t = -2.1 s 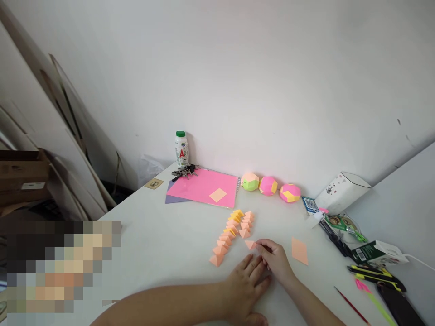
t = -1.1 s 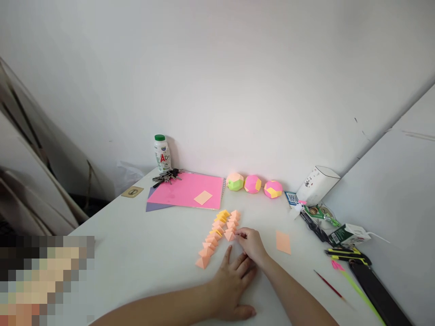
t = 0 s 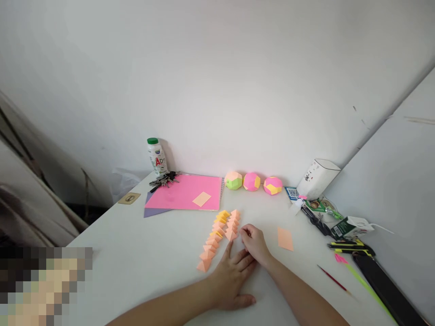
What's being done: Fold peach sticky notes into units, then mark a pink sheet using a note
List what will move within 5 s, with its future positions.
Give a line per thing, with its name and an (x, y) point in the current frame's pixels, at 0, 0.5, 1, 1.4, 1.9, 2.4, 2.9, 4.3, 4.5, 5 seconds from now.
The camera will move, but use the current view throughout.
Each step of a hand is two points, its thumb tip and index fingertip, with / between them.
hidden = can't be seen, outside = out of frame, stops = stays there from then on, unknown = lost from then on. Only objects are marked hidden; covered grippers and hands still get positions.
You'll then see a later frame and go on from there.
peach sticky note: (285, 238) (284, 238) (274, 235) (243, 249) (248, 250) (249, 244) (248, 249) (251, 249) (252, 242) (248, 244)
left hand: (259, 305)/(262, 259) (255, 300)/(258, 260) (253, 264)/(259, 259) (245, 243)/(251, 244) (250, 245)/(258, 260) (249, 245)/(248, 255) (246, 244)/(244, 255) (244, 242)/(239, 255) (242, 240)/(241, 259) (243, 240)/(247, 257)
right hand: (241, 229)/(240, 236) (298, 253)/(285, 250) (280, 240)/(274, 240) (254, 263)/(243, 254) (251, 253)/(245, 259) (257, 243)/(253, 261) (254, 245)/(251, 236) (255, 245)/(252, 248) (256, 250)/(254, 250) (253, 247)/(254, 258)

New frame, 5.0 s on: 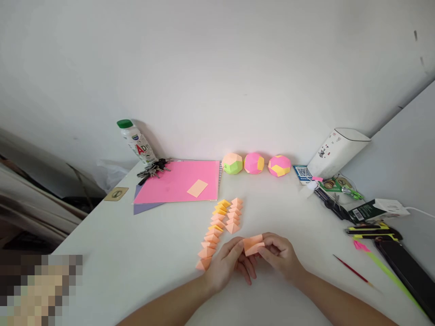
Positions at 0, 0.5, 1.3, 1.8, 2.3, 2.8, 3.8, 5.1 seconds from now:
left hand: (247, 239)/(253, 256) (257, 249)/(254, 256) (257, 250)/(253, 255) (259, 255)/(255, 255) (259, 253)/(254, 258) (261, 256)/(255, 262) (262, 260)/(257, 265) (258, 261)/(255, 267)
right hand: (259, 246)/(261, 257) (257, 246)/(260, 249) (257, 243)/(260, 253) (257, 244)/(260, 253) (258, 244)/(261, 253) (258, 246)/(259, 253) (257, 247)/(259, 252) (255, 259)/(253, 258)

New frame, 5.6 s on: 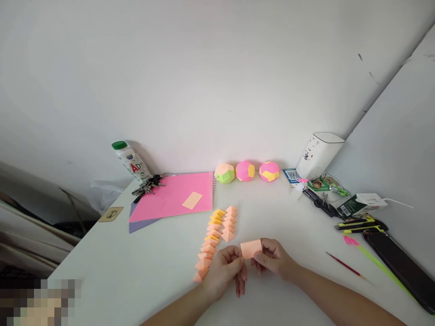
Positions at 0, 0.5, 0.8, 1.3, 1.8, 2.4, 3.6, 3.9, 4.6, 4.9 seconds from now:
peach sticky note: (251, 249) (250, 255) (249, 260) (245, 252) (248, 249) (248, 247) (248, 252) stops
left hand: (249, 261)/(242, 263) (244, 249)/(244, 251) (249, 257)/(247, 253) (246, 245)/(248, 256) (253, 255)/(250, 260) (253, 255)/(251, 261) (253, 254)/(251, 262) (252, 252)/(249, 262) (251, 253)/(247, 269) (253, 255)/(250, 266)
right hand: (255, 255)/(256, 261) (249, 259)/(250, 266) (253, 257)/(254, 250) (251, 265)/(248, 269) (251, 255)/(251, 262) (252, 254)/(255, 254) (251, 250)/(256, 260) (251, 250)/(255, 260) (257, 256)/(260, 257) (249, 260)/(255, 263)

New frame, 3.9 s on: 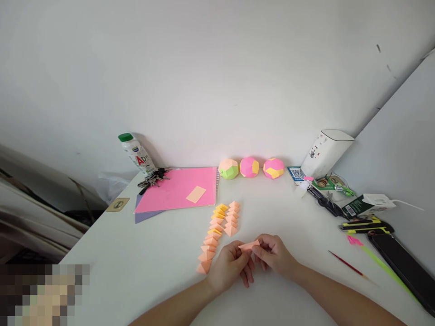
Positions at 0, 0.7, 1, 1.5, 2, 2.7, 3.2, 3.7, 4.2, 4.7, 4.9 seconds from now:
peach sticky note: (249, 245) (247, 245) (248, 246) (255, 240) (249, 240) (255, 255) (253, 258) (251, 250) (253, 252) stops
left hand: (254, 246)/(251, 257) (253, 248)/(248, 262) (254, 249)/(251, 260) (249, 246)/(241, 250) (247, 243)/(241, 246) (250, 250)/(240, 253) (250, 257)/(256, 244) (251, 253)/(256, 248) (253, 252)/(259, 252) stops
right hand: (253, 245)/(256, 255) (258, 251)/(262, 252) (251, 254)/(256, 257) (256, 246)/(258, 250) (261, 245)/(260, 239) (256, 250)/(265, 257) (254, 255)/(264, 259) (254, 250)/(262, 254) (254, 248)/(258, 252) stops

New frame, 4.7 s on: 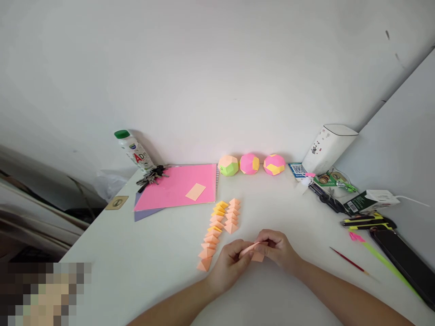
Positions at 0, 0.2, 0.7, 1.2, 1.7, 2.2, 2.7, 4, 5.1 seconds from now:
left hand: (253, 249)/(260, 250) (253, 250)/(260, 252) (256, 250)/(258, 252) (255, 250)/(255, 243) (253, 248)/(252, 246) (253, 246)/(250, 250) (252, 246)/(250, 251) (243, 244)/(239, 248) (250, 248)/(245, 253)

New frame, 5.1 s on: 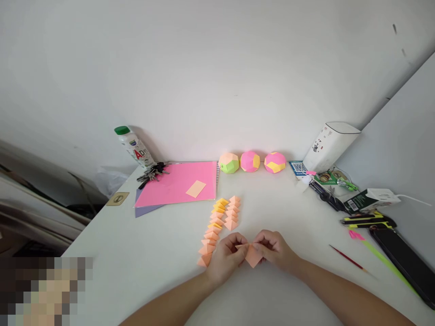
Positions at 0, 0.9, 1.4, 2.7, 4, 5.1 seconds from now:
peach sticky note: (252, 254) (256, 243) (247, 258) (252, 248) stops
left hand: (250, 245)/(245, 250) (247, 241)/(245, 238) (250, 245)/(244, 236) (249, 246)/(257, 245) (249, 249)/(254, 254) (250, 244)/(244, 258)
right hand: (254, 245)/(256, 250) (256, 239)/(259, 241) (252, 251)/(259, 255) (256, 244)/(258, 241) (257, 241)/(256, 244) (261, 235)/(262, 240)

